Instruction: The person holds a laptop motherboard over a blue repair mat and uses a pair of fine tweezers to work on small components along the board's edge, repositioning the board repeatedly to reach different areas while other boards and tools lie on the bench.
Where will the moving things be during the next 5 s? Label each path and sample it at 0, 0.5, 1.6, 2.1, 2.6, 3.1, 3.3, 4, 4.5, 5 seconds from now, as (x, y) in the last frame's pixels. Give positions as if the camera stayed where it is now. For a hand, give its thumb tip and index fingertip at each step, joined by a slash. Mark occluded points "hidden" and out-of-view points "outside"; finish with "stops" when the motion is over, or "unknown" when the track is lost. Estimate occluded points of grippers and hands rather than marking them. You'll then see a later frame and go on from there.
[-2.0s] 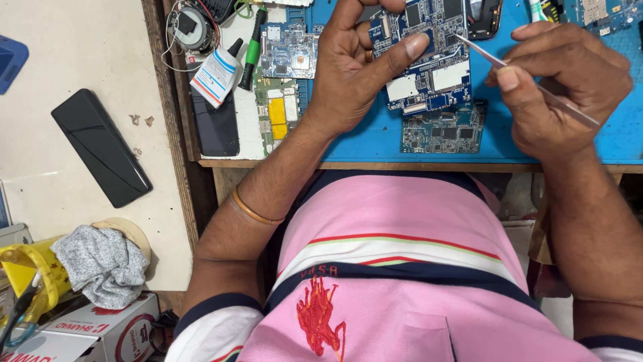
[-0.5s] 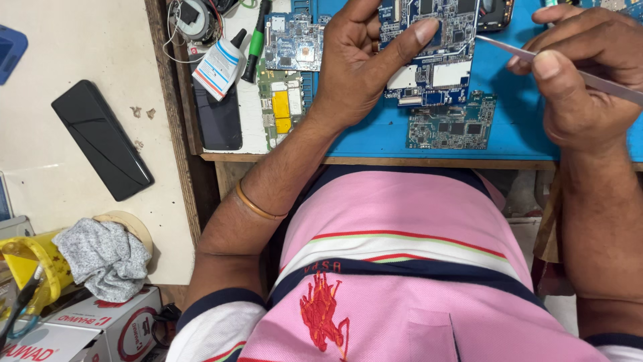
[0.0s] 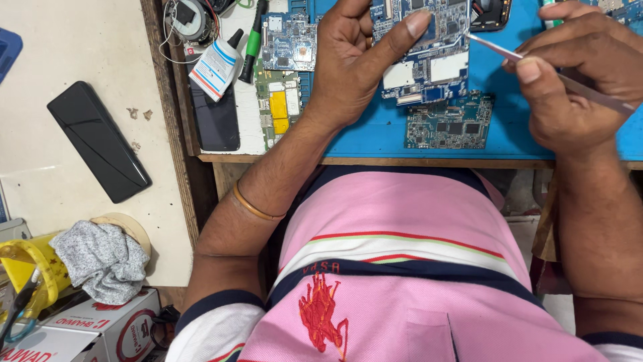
blue laptop motherboard: (424, 36) (442, 44) (438, 30) (431, 23) (435, 28) (443, 36) (444, 39) (441, 43) stops
metal tweezers: (551, 72) (546, 70) (534, 82) (523, 85) (515, 95) (514, 101) (516, 101) (513, 100) (525, 87) (512, 101)
left hand: (414, 31)/outside (430, 50)/outside (418, 34)/outside (403, 14)/outside (392, 15)/(418, 2) (412, 15)/(428, 32) (416, 15)/(426, 42) (415, 19)/(429, 32) (414, 21)/(432, 36) (417, 23)/(433, 28)
right hand: (519, 63)/(520, 68) (517, 64)/(522, 60) (509, 74)/(517, 66) (490, 77)/(501, 68) (486, 94)/(497, 81) (473, 107)/(487, 89) (479, 103)/(488, 89) (474, 103)/(487, 89) (488, 84)/(497, 73) (468, 108)/(485, 84)

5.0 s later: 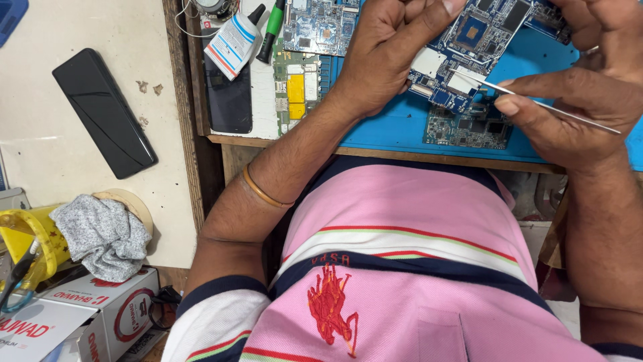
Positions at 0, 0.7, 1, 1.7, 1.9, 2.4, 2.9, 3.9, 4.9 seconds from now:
blue laptop motherboard: (469, 39) (468, 43) (471, 43) (468, 43) (468, 43) (467, 42) (469, 42) outside outside
metal tweezers: (535, 103) (527, 102) (545, 89) (529, 102) (526, 108) (528, 102) (538, 90) (584, 76) (534, 89)
left hand: (446, 13)/(461, 20) (447, 12)/(461, 23) (447, 13)/(464, 18) (448, 12)/(461, 26) (447, 16)/(461, 26) (445, 14)/(451, 39) (446, 16)/(455, 31) outside outside
right hand: (489, 107)/(509, 83) (487, 107)/(501, 87) (510, 85)/(520, 75) (483, 101)/(498, 85) (482, 117)/(498, 95) (485, 98)/(499, 85) (505, 88)/(515, 75) (555, 55)/(553, 50) (507, 76)/(520, 71)

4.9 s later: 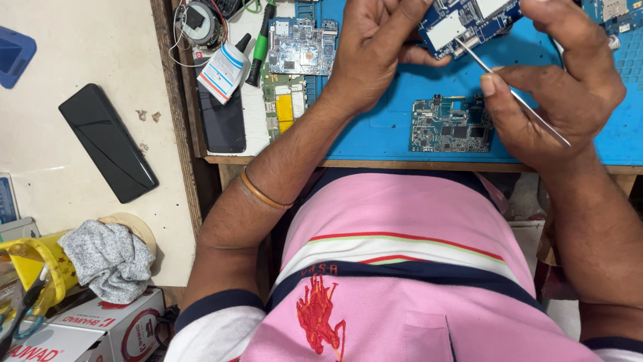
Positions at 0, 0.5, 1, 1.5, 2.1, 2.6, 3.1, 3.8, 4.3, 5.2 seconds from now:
blue laptop motherboard: (464, 13) (460, 13) (460, 17) (460, 18) (457, 23) (458, 25) (447, 23) (456, 36) (456, 50) (460, 48)
metal tweezers: (513, 93) (522, 92) (509, 91) (506, 92) (525, 82) (535, 78) (568, 25) (586, 54) (600, 77) (587, 56)
left hand: outside/(441, 1) outside outside outside (414, 4)/(430, 10) (412, 7)/(427, 19) (416, 7)/(432, 18) (425, 16)/(426, 40) (436, 14)/(420, 48) (416, 136)/outside
right hand: (487, 82)/(499, 77) (496, 83)/(508, 72) (484, 83)/(500, 75) (481, 79)/(497, 76) (496, 75)/(507, 67) (499, 64)/(506, 66) (583, 51)/(556, 50) (592, 42)/(571, 35) (537, 54)/(553, 25) (527, 58)/(556, 25)

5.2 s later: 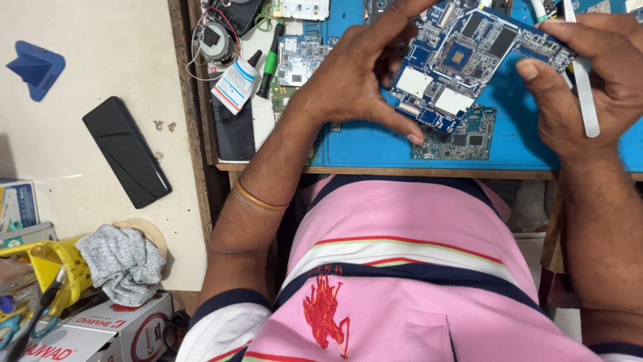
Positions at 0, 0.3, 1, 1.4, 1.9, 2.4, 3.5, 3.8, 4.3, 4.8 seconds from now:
blue laptop motherboard: (458, 62) (464, 65) (453, 69) (445, 76) (442, 80) (442, 78) (455, 73) (454, 75) stops
metal tweezers: (581, 68) (589, 58) (574, 67) (565, 72) (561, 75) (561, 73) (588, 74) (584, 74) (587, 71) (588, 70)
left hand: (418, 145)/outside (426, 146)/outside (421, 68)/(436, 13) (417, 40)/(430, 23) (413, 41)/(424, 37) (409, 39)/(424, 26) (412, 147)/(431, 16) (414, 143)/(432, 11) (406, 153)/(429, 13) (419, 157)/(436, 17)
right hand: (524, 71)/(550, 40) (535, 69)/(556, 40) (519, 74)/(544, 43) (509, 82)/(529, 49) (507, 83)/(527, 50) (507, 83)/(527, 51) (535, 71)/(544, 44) (537, 76)/(542, 50) (544, 80)/(539, 58) (550, 83)/(536, 63)

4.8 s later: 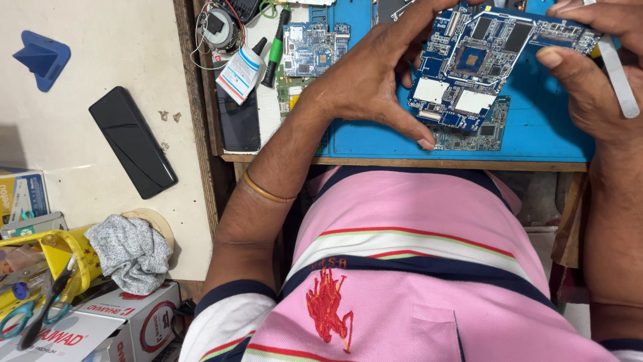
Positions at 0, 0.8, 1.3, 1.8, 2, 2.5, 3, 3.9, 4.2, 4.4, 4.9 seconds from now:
blue laptop motherboard: (469, 65) (469, 72) (470, 76) (472, 75) (472, 74) (473, 80) (474, 75) (479, 85) (479, 77) (479, 78) (478, 82)
metal tweezers: (610, 56) (542, 99) (526, 92) (527, 96) (522, 103) (533, 106) (514, 109) (536, 102) (546, 111) (556, 101) (548, 99)
left hand: (427, 148)/(448, 1) (416, 141)/(454, 13) (420, 143)/(464, 18) (415, 140)/(456, 10) (415, 143)/(453, 16) (418, 144)/(462, 17) (424, 140)/(455, 8) (431, 150)/(477, 22) (428, 142)/(463, 12) (424, 141)/(461, 12) (419, 146)/(462, 17)
right hand: (567, 70)/(553, 50) (546, 104)/(524, 77) (502, 82)/(509, 70) (502, 99)/(511, 82) (491, 101)/(508, 84) (497, 98)/(509, 87) (482, 95)/(491, 90) (496, 89)/(505, 84) (507, 97)/(514, 89) (520, 87)/(525, 77) (511, 86)/(520, 75)

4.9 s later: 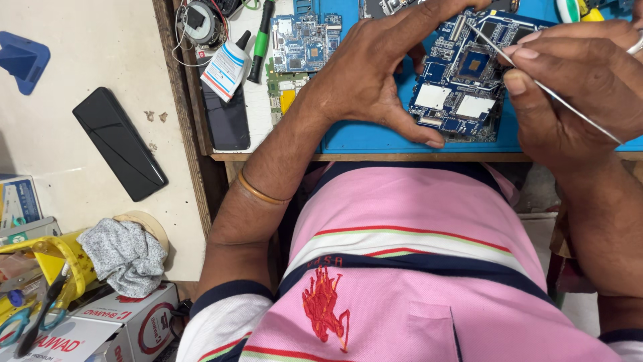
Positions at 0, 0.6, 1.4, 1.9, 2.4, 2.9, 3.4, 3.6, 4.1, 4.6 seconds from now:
blue laptop motherboard: (472, 70) (467, 46) (462, 34) (460, 32) (457, 31) (457, 34) (438, 28) (448, 31) (456, 33) (462, 29)
metal tweezers: (545, 86) (550, 78) (538, 96) (539, 94) (546, 91) (581, 43) (615, 80) (548, 94) (552, 94) (555, 92)
left hand: (414, 139)/(454, 2) (436, 130)/outside (446, 118)/outside (445, 115)/outside (439, 111)/outside (430, 121)/outside (425, 109)/outside (429, 119)/outside (432, 126)/outside (431, 128)/outside
right hand: (507, 73)/(516, 62) (513, 73)/(522, 67) (492, 83)/(493, 78) (493, 86)/(496, 80) (503, 83)/(510, 84) (576, 57)/(563, 46) (544, 64)/(534, 61) (498, 81)/(497, 80) (492, 83)/(495, 91) (493, 83)/(499, 86)

